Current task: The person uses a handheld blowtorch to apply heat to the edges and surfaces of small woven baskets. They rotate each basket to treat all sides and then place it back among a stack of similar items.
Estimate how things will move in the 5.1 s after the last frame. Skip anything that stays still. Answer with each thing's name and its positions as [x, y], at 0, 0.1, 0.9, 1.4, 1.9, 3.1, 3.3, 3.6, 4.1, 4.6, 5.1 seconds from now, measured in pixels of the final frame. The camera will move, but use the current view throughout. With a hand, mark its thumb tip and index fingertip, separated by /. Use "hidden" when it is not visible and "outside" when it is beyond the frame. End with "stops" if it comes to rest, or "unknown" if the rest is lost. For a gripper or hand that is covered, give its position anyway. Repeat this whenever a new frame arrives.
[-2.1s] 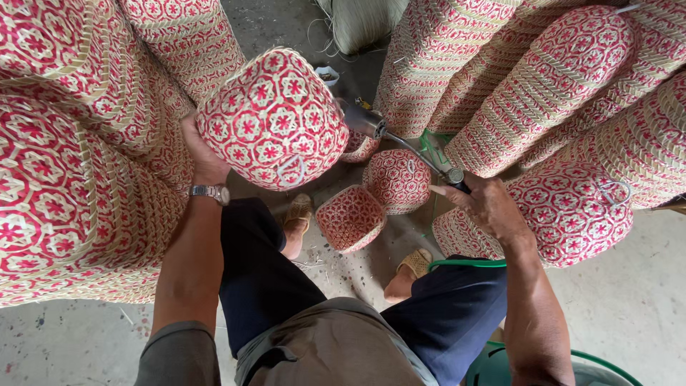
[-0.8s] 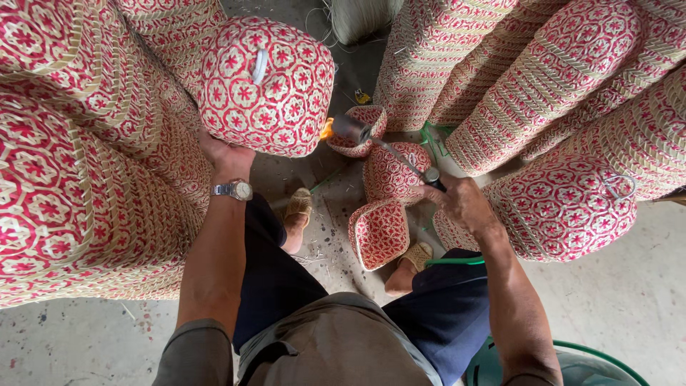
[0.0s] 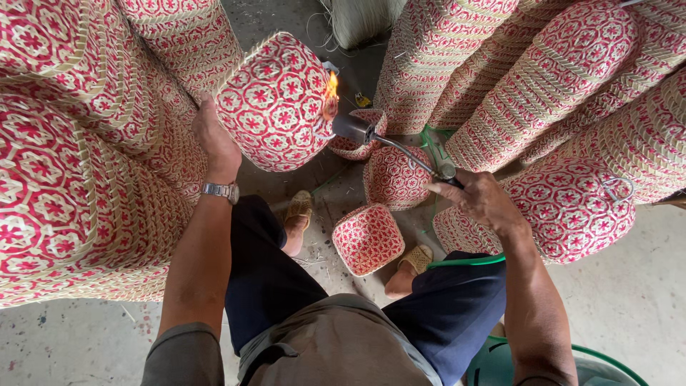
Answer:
large red and cream woven basket with loop handle: [275, 103] [278, 106] [298, 120] [286, 103] [283, 96] [287, 83] [294, 94] [302, 111] [275, 99] [336, 113] [350, 142]
gas blowtorch with green hose: [405, 151] [412, 140] [399, 141] [386, 176] [399, 149] [388, 172] [382, 160] [382, 144] [405, 126] [384, 100] [410, 102]
left hand: [202, 97]/[222, 96] [212, 96]/[228, 109] [256, 115]/[275, 115] [229, 114]/[244, 101] [216, 101]/[232, 87] [221, 104]/[240, 84] [243, 109]/[255, 92] [281, 134]/[285, 133] [314, 168]/[314, 159] [354, 188]/[359, 176] [400, 211]/[397, 179]
right hand: [437, 188]/[438, 182] [434, 183]/[442, 179] [420, 181]/[433, 175] [414, 205]/[436, 205] [426, 191]/[436, 189] [420, 207]/[438, 214] [412, 202]/[433, 207] [416, 184]/[426, 178] [431, 168]/[447, 172] [398, 149]/[418, 149] [403, 152]/[413, 167]

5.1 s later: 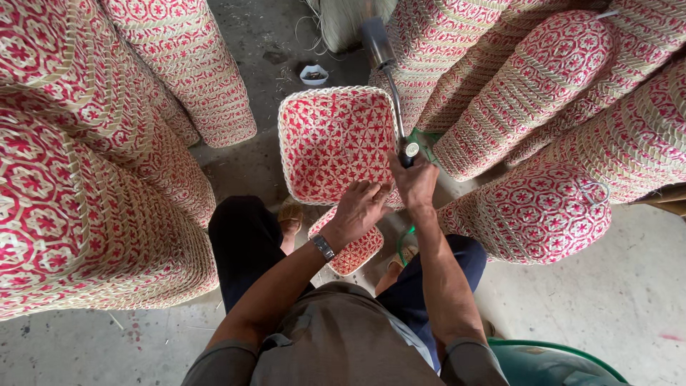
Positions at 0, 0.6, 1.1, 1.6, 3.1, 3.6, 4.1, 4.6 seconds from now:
large red and cream woven basket with loop handle: [338, 146] [340, 181] [316, 138] [286, 108] [247, 81] [261, 78] [280, 91] [305, 107]
gas blowtorch with green hose: [396, 104] [382, 123] [341, 164] [329, 161] [359, 135] [380, 131] [384, 129] [385, 125]
left hand: [390, 212]/[386, 180] [289, 175]/[286, 174] [285, 175]/[286, 167] [267, 162]/[264, 148] [244, 136]/[232, 121] [226, 125]/[233, 113] [234, 125]/[244, 117] [271, 141]/[271, 126]
right hand: [391, 154]/[401, 168] [391, 173]/[409, 163] [354, 192]/[363, 187] [346, 192]/[357, 184] [375, 183]/[382, 182] [395, 175]/[408, 177] [399, 171]/[411, 176] [395, 161]/[406, 166]

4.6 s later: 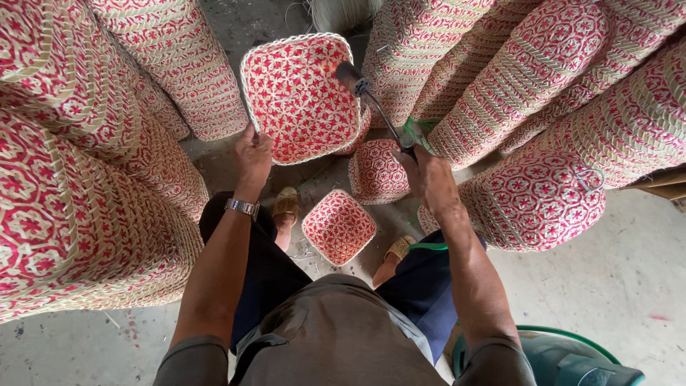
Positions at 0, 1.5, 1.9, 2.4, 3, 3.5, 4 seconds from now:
large red and cream woven basket with loop handle: [301, 99] [281, 96] [288, 115] [305, 122] [340, 123] [353, 181] [320, 128]
gas blowtorch with green hose: [384, 117] [409, 137] [419, 141] [395, 123] [426, 99] [404, 92] [343, 152]
left hand: [267, 134]/[267, 119] [224, 118]/[229, 118] [226, 113]/[224, 104] [250, 119]/[251, 102] [321, 179]/[318, 184] [307, 184]/[304, 161] [287, 171]/[283, 155]
right hand: [395, 154]/[405, 158] [429, 174]/[431, 196] [447, 173]/[447, 195] [425, 159]/[428, 178] [394, 147]/[410, 158] [402, 144]/[415, 151] [360, 186]/[366, 180]

